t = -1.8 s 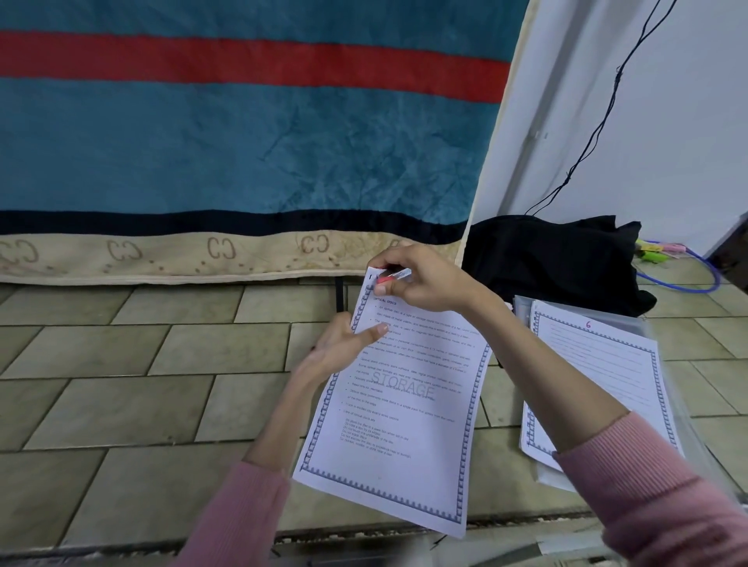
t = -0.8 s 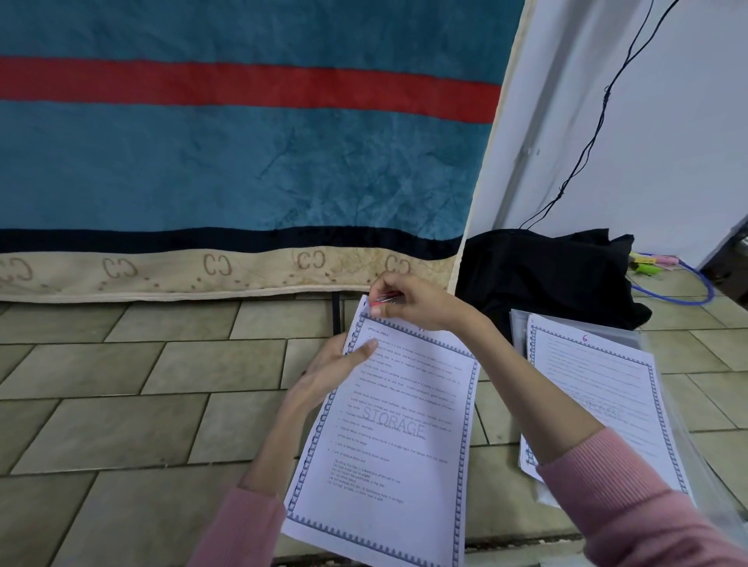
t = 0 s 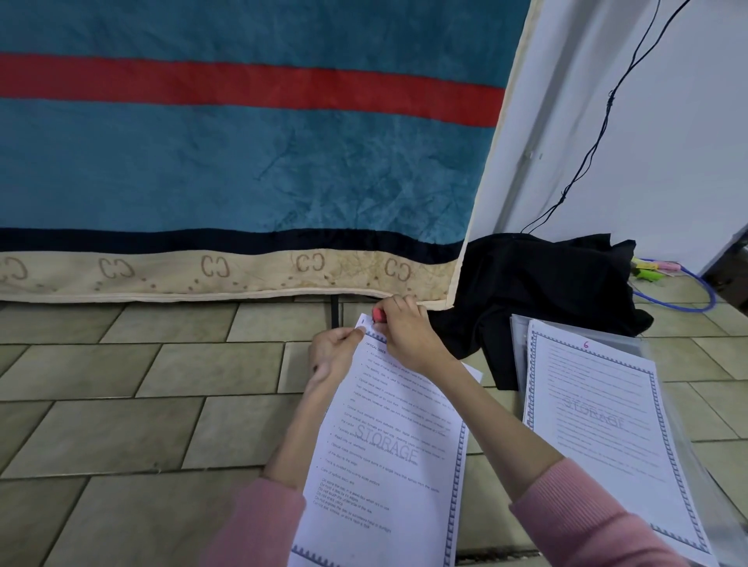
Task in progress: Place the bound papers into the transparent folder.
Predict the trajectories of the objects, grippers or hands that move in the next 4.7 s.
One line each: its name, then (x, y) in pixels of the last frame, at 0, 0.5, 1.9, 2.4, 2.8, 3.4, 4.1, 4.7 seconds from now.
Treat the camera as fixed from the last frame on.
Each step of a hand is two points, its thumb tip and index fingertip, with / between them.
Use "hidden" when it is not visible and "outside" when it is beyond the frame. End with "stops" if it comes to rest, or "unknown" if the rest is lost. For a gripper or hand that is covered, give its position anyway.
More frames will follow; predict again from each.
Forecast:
small pink stapler: (381, 316) (410, 320) (428, 350) stops
stapled papers marked 11: (383, 447) (379, 446) (599, 428) (576, 414) (461, 325) (368, 323) (347, 418) (357, 424)
left hand: (363, 325)/(366, 335) (354, 334)/(361, 334) (547, 410)/(531, 392) (521, 405)/(505, 377) (413, 343)/(403, 325) (337, 353)/(319, 352) (318, 407)/(304, 396) (356, 375)/(337, 346)
right hand: (382, 321)/(376, 313) (405, 323)/(406, 320) (648, 423)/(675, 433) (619, 414)/(617, 403) (491, 342)/(503, 324) (391, 352)/(402, 332) (403, 395)/(411, 356) (470, 368)/(471, 353)

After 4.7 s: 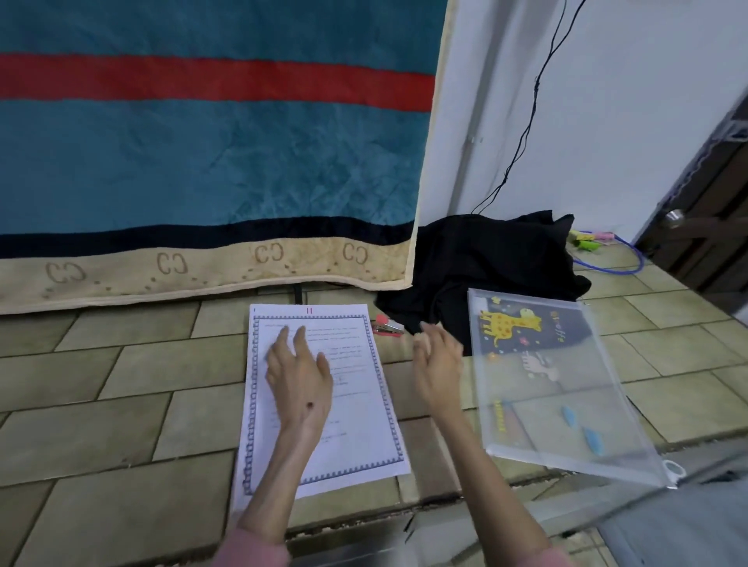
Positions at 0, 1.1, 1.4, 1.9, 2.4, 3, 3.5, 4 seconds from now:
stapled papers marked 11: (320, 397) (306, 404) (306, 404) (306, 404) (305, 398) (335, 395) (291, 392) (257, 385)
transparent zip folder with giraffe print: (554, 380) (369, 330) (166, 417) (122, 439) (105, 438) (108, 437) (103, 443) (64, 455)
left hand: (317, 353)/(297, 329) (311, 320)/(310, 310) (95, 399)/(85, 377) (138, 388)/(114, 370) (248, 378)/(215, 379) (215, 376)/(217, 384) (217, 377)/(214, 377) (187, 411)/(192, 384)
right hand: (422, 336)/(425, 324) (440, 326)/(441, 330) (269, 380)/(269, 377) (353, 347)/(368, 342) (351, 367)/(358, 370) (375, 359)/(364, 352) (327, 353)/(320, 356) (316, 360)/(310, 356)

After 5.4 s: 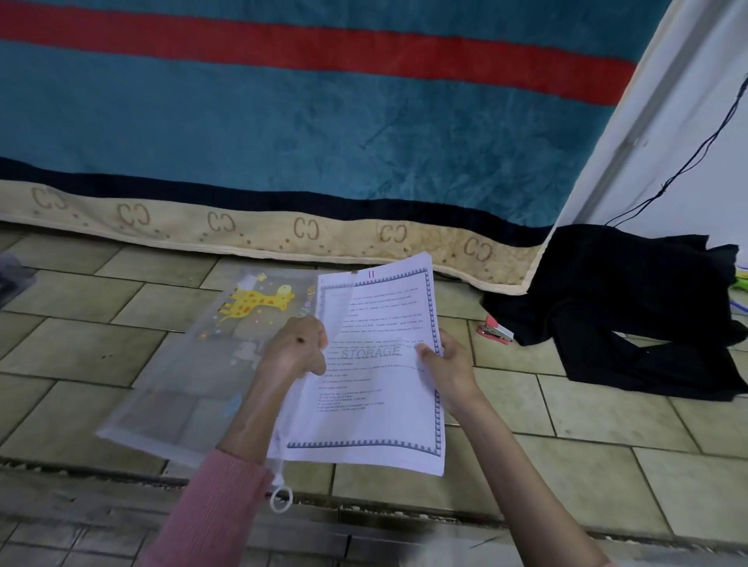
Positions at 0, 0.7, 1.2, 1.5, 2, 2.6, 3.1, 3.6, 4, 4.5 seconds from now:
stapled papers marked 11: (366, 360) (323, 384) (316, 350) (374, 265) (409, 304) (424, 304) (415, 301) (464, 313) (448, 312) (402, 371)
transparent zip folder with giraffe print: (228, 368) (290, 391) (316, 350) (375, 262) (409, 300) (421, 300) (409, 299) (460, 309) (446, 308) (401, 369)
left hand: (315, 365)/(321, 346) (246, 312)/(239, 331) (260, 306)/(259, 327) (291, 290)/(295, 295) (287, 208)/(310, 213) (325, 239)/(333, 240) (627, 246)/(620, 215) (462, 199)/(458, 204) (316, 198)/(313, 194) (315, 330)/(295, 319)
right hand: (421, 343)/(411, 331) (390, 346)/(354, 357) (359, 332)/(345, 332) (396, 233)/(425, 225) (421, 266)/(422, 257) (572, 249)/(572, 234) (581, 243)/(568, 238) (614, 263)/(611, 257) (605, 261)/(605, 255) (485, 362)/(501, 336)

